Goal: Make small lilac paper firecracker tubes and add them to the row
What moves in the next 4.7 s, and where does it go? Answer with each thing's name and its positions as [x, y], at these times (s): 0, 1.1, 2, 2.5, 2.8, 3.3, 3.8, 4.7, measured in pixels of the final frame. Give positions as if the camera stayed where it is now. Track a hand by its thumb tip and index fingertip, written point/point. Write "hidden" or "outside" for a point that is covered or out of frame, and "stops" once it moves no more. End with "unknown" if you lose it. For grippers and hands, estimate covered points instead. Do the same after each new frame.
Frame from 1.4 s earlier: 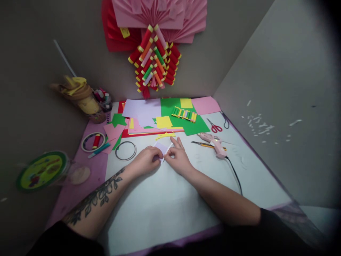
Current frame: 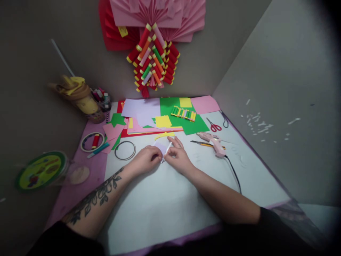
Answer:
right hand: [166, 156]/[168, 159] [165, 156]/[166, 159] [166, 155]/[166, 158] [167, 155]/[167, 157] [167, 155]/[166, 157] [167, 156]/[166, 158] [169, 155]/[167, 154] [169, 150]/[168, 151]

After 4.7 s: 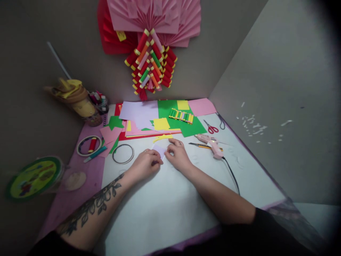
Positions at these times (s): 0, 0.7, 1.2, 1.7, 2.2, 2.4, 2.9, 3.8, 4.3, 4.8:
small lilac paper square: [160, 149] [160, 148] [160, 149] [161, 143] [164, 140] [167, 138] [163, 143] [153, 138] [141, 127] [149, 133]
red-handled scissors: [210, 127] [210, 127] [210, 127] [210, 127] [210, 127] [210, 127] [210, 127] [212, 128] [168, 158] [166, 156]
left hand: [158, 164]/[163, 165] [160, 162]/[166, 163] [160, 162]/[165, 163] [146, 148]/[148, 143] [170, 149]/[161, 138] [172, 148]/[164, 139] [170, 149]/[164, 141] [160, 143]/[155, 139] [148, 134]/[140, 125] [154, 141]/[148, 130]
right hand: [167, 153]/[167, 154] [168, 148]/[168, 148] [169, 148]/[168, 149] [173, 143]/[174, 144] [177, 144]/[182, 142] [174, 147]/[182, 139] [174, 144]/[182, 135] [216, 130]/[218, 131] [169, 171]/[164, 167] [166, 166]/[162, 162]

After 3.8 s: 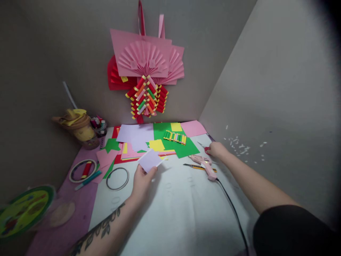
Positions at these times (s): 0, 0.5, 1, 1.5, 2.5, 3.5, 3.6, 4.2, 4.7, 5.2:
small lilac paper square: [150, 161] [138, 152] [146, 157] [147, 157] [146, 157] [137, 152] [137, 153] [152, 170] [137, 154] [162, 187]
red-handled scissors: [205, 149] [163, 182] [162, 179] [163, 178] [163, 176] [166, 167] [165, 167] [163, 175] [162, 181] [164, 183]
left hand: [156, 167]/[151, 161] [145, 158]/[138, 149] [150, 165]/[145, 154] [151, 164]/[145, 154] [151, 164]/[145, 154] [147, 157]/[149, 160] [148, 158]/[151, 160] [153, 173]/[154, 174] [144, 159]/[148, 156] [164, 191]/[165, 191]
right hand: [209, 151]/[211, 152] [165, 196]/[160, 192] [162, 191]/[158, 186] [160, 190]/[160, 186] [159, 187]/[163, 187] [166, 173]/[169, 170] [167, 173]/[169, 169] [166, 177]/[165, 172] [168, 181]/[166, 184] [164, 167]/[168, 174]

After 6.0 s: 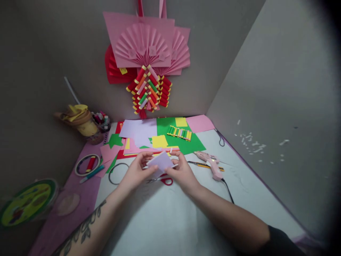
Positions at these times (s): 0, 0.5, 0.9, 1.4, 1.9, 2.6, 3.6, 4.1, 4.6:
small lilac paper square: [160, 164] [165, 171] [162, 184] [164, 169] [169, 182] [147, 153] [139, 147] [139, 147] [145, 152]
small white tape scrap: [173, 154] [177, 147] [169, 152] [181, 142] [189, 143] hidden hidden hidden hidden
left hand: [158, 166]/[154, 157] [160, 170]/[157, 172] [159, 172]/[160, 176] [160, 169]/[158, 168] [161, 177]/[159, 174] [146, 157]/[141, 160] [144, 156]/[141, 151] [141, 154]/[135, 149] [147, 161]/[139, 156]
right hand: [165, 169]/[170, 155] [171, 160]/[177, 151] [165, 172]/[168, 155] [172, 160]/[179, 147] [190, 147]/[192, 150] [233, 127]/[231, 122] [166, 176]/[165, 176] [167, 185]/[165, 180] [160, 191]/[161, 186]

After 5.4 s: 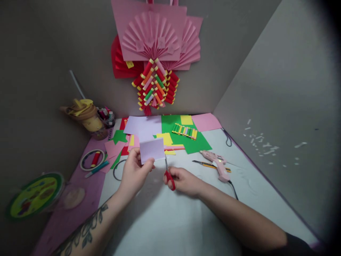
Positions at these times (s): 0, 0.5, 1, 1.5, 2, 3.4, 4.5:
small lilac paper square: [152, 150] [148, 147] [162, 167] [166, 175] [164, 175] [150, 153] [162, 158]
red-handled scissors: [168, 174] [170, 167] [173, 161] [170, 166] [170, 167] [170, 175] [170, 175]
left hand: [153, 159]/[147, 154] [151, 155]/[145, 152] [160, 170]/[163, 167] [153, 171]/[163, 172] [154, 169]/[162, 171] [155, 161]/[160, 154] [164, 166]/[162, 162]
right hand: [166, 187]/[168, 184] [166, 175]/[168, 177] [172, 171]/[172, 162] [173, 169]/[174, 161] [172, 171]/[173, 163] [209, 132]/[206, 133] [160, 167]/[158, 164]

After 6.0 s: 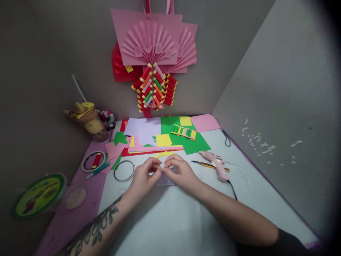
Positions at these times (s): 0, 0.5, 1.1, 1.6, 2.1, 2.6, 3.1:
small lilac paper square: [165, 178] [160, 168] [168, 174] [170, 184] [165, 188] [164, 181] [149, 178]
pink hot glue gun: [217, 164] [217, 164] [217, 162] [243, 137] [217, 157] stops
left hand: [160, 170]/[160, 165] [150, 159]/[147, 157] [157, 163]/[153, 159] [160, 173]/[155, 169] [155, 179]/[150, 174] [155, 173]/[151, 170] [139, 168]/[135, 164]
right hand: [166, 168]/[166, 171] [181, 156]/[181, 160] [223, 174]/[224, 172] [253, 151]/[255, 149] [229, 169]/[225, 161] [271, 183]/[271, 197] [167, 180]/[163, 174]

